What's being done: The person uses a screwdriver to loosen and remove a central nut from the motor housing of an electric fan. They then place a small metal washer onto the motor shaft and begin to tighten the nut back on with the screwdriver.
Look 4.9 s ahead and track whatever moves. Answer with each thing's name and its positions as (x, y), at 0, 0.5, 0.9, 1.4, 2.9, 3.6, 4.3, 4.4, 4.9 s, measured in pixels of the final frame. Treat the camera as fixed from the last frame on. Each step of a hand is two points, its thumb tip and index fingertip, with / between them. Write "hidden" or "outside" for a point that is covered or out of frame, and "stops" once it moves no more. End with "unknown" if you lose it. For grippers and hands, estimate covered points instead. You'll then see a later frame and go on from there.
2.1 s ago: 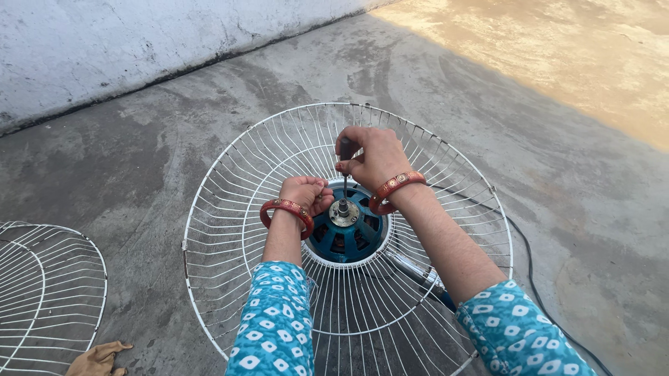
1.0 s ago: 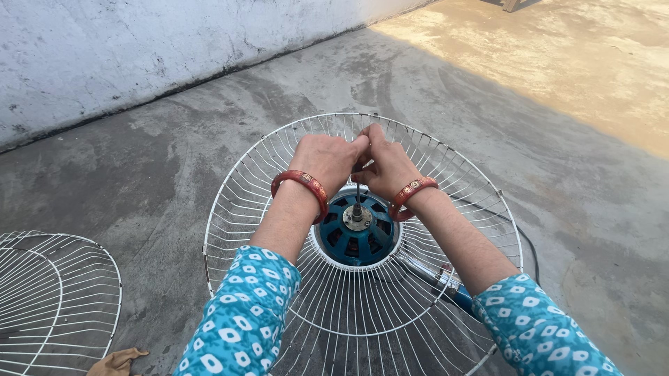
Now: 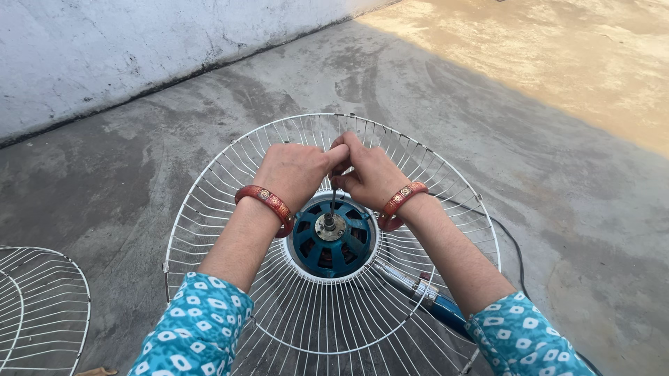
left hand: (327, 162)/(332, 154) (325, 163)/(324, 158) (325, 164)/(323, 161) (327, 163)/(331, 158) (355, 155)/(336, 155) (340, 157)/(331, 150) (334, 153)/(340, 142) stops
right hand: (334, 180)/(335, 154) (327, 178)/(330, 153) (328, 178)/(332, 154) (331, 180)/(333, 154) (351, 169)/(347, 162) (351, 160)/(329, 122) (343, 158)/(339, 114) stops

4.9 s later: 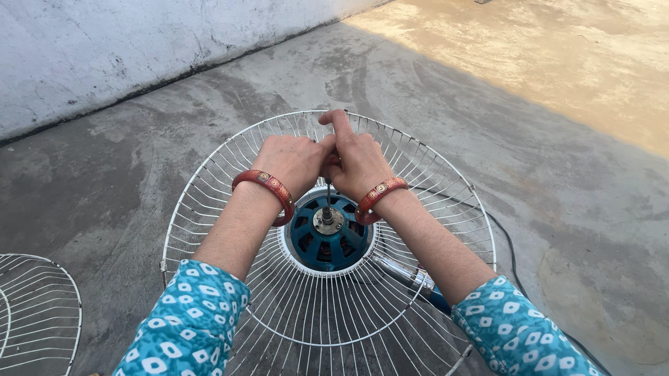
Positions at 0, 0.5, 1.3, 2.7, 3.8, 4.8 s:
left hand: (322, 154)/(324, 146) (322, 158)/(324, 151) (310, 157)/(319, 152) (330, 163)/(321, 159) (312, 208)/(313, 205) (329, 208)/(333, 202)
right hand: (330, 162)/(325, 120) (328, 167)/(320, 127) (318, 173)/(316, 125) (329, 179)/(319, 130) (323, 169)/(328, 159) (328, 183)/(329, 165)

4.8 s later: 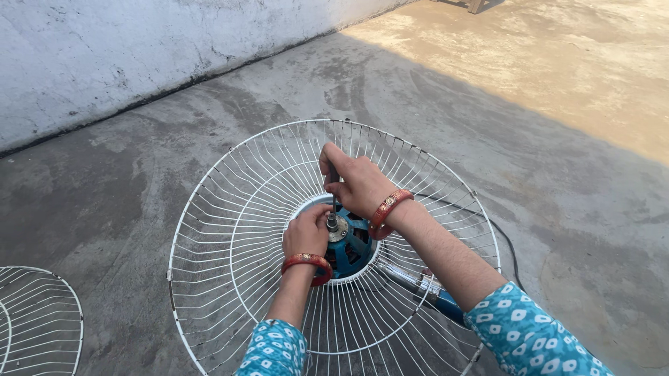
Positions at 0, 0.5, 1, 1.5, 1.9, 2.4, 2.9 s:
left hand: (327, 210)/(331, 205) (321, 216)/(322, 218) stops

